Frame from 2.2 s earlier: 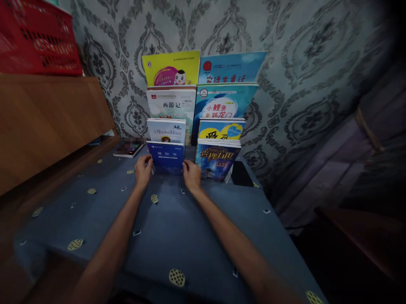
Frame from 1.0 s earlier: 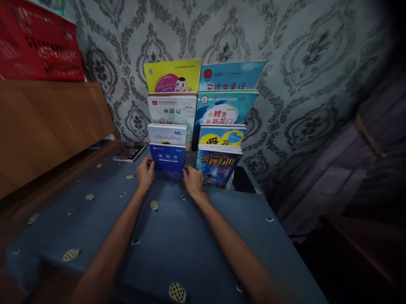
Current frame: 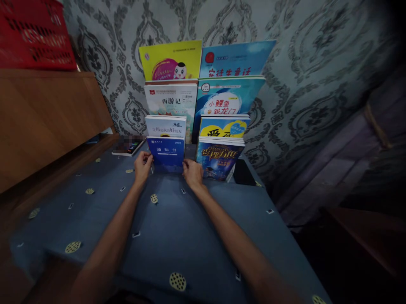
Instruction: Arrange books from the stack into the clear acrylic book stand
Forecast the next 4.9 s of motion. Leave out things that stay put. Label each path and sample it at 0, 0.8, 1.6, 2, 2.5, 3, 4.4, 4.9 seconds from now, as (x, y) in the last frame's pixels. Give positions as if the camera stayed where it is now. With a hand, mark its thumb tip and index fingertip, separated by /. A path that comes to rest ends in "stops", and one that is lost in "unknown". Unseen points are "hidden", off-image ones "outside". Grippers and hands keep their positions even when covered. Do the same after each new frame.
black and orange animal book with lion cover: (128, 146) (128, 146) (128, 146) (123, 145) (125, 146) (125, 151) hidden (130, 187)
left hand: (152, 155)/(151, 156) (151, 158)/(150, 157) (134, 161)/(132, 156) (134, 155)/(130, 149) (131, 156)/(132, 153) (140, 167)/(136, 162) unknown

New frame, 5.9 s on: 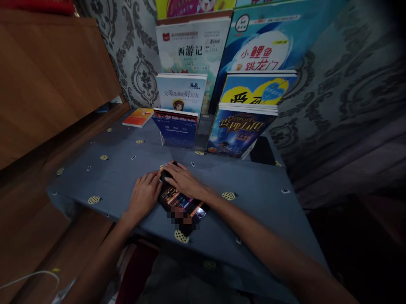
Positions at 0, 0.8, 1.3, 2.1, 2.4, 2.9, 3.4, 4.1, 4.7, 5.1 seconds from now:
left hand: (160, 183)/(162, 174) (152, 192)/(151, 186) (164, 183)/(167, 170) (165, 182)/(170, 174) (170, 191)/(174, 181) (200, 240)/(200, 216) (183, 242)/(194, 221) (179, 220)/(182, 204) (166, 229)/(171, 215) (149, 185)/(153, 178)
right hand: (165, 179)/(160, 169) (174, 174)/(169, 164) (183, 200)/(183, 183) (193, 182)/(188, 170) (195, 184)/(190, 171) (195, 184)/(194, 173) (190, 212)/(182, 202) (188, 217)/(182, 204) (169, 203)/(162, 192) (153, 196)/(147, 190)

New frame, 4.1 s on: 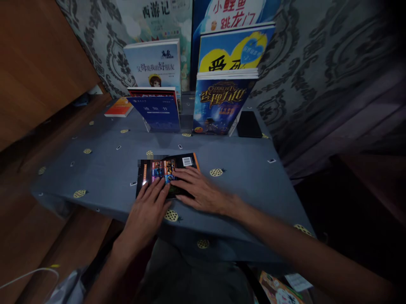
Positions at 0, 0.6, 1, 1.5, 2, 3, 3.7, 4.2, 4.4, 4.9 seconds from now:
left hand: (167, 200)/(169, 185) (154, 210)/(159, 196) (132, 169)/(138, 163) (139, 166)/(143, 160) (145, 172)/(146, 163) (182, 198)/(180, 181) (181, 191)/(181, 187) (191, 195)/(190, 182) (189, 193)/(189, 182) (185, 192)/(190, 183)
right hand: (176, 196)/(169, 185) (156, 185)/(149, 177) (140, 181)/(135, 177) (145, 202)/(134, 203) (163, 214)/(149, 217) (192, 168)/(182, 164) (204, 170)/(196, 169) (205, 169)/(197, 169) (205, 178)/(198, 175) (209, 187)/(201, 182)

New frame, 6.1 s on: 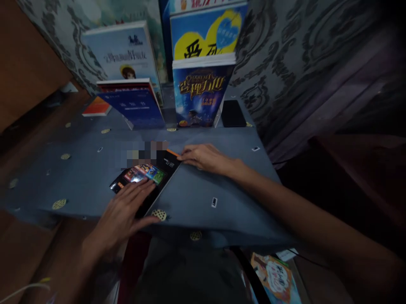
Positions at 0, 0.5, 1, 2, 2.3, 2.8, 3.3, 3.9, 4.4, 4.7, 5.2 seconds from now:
black and orange animal book with lion cover: (147, 176) (142, 177) (142, 179) (145, 177) (146, 175) (142, 183) (141, 196) (127, 199) (138, 149) (148, 140) (145, 144)
left hand: (157, 217)/(156, 186) (149, 211)/(151, 195) (148, 207)/(152, 196) (133, 182)/(133, 171) (133, 181)/(133, 171) (154, 189)/(138, 172) (147, 222)/(153, 187) (117, 219)/(137, 204) (51, 150)/outside (126, 150)/(136, 146) (121, 145)/(136, 143)
right hand: (183, 163)/(179, 165) (171, 151)/(164, 150) (162, 191)/(153, 192) (158, 186)/(155, 187) (164, 159)/(159, 156) (169, 159)/(167, 162) (161, 179)/(169, 191) (147, 221)/(143, 200) (162, 158)/(163, 167) (170, 146)/(163, 152) (158, 142)/(153, 135)

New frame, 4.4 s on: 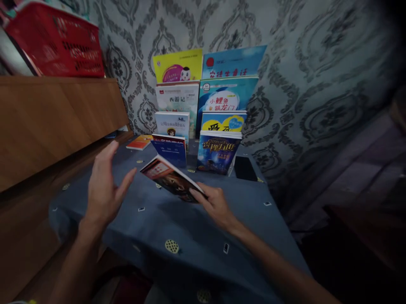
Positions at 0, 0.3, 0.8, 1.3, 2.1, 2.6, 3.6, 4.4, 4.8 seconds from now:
black and orange animal book with lion cover: (173, 179) (178, 174) (175, 176) (176, 174) (172, 143) (174, 138) (174, 149) stops
left hand: (137, 169)/(126, 146) (163, 178)/(166, 177) (161, 173)/(166, 174) (161, 174)/(166, 172) (160, 143)/(162, 141) (163, 139)/(164, 137) (161, 146)/(158, 143) (161, 146)/(162, 146) (160, 146)/(162, 146)
right hand: (189, 189)/(187, 197) (195, 182)/(187, 185) (186, 177)/(181, 172) (187, 176)/(181, 173) (183, 145)/(179, 140) (187, 143)/(183, 138) (188, 151)/(188, 152) stops

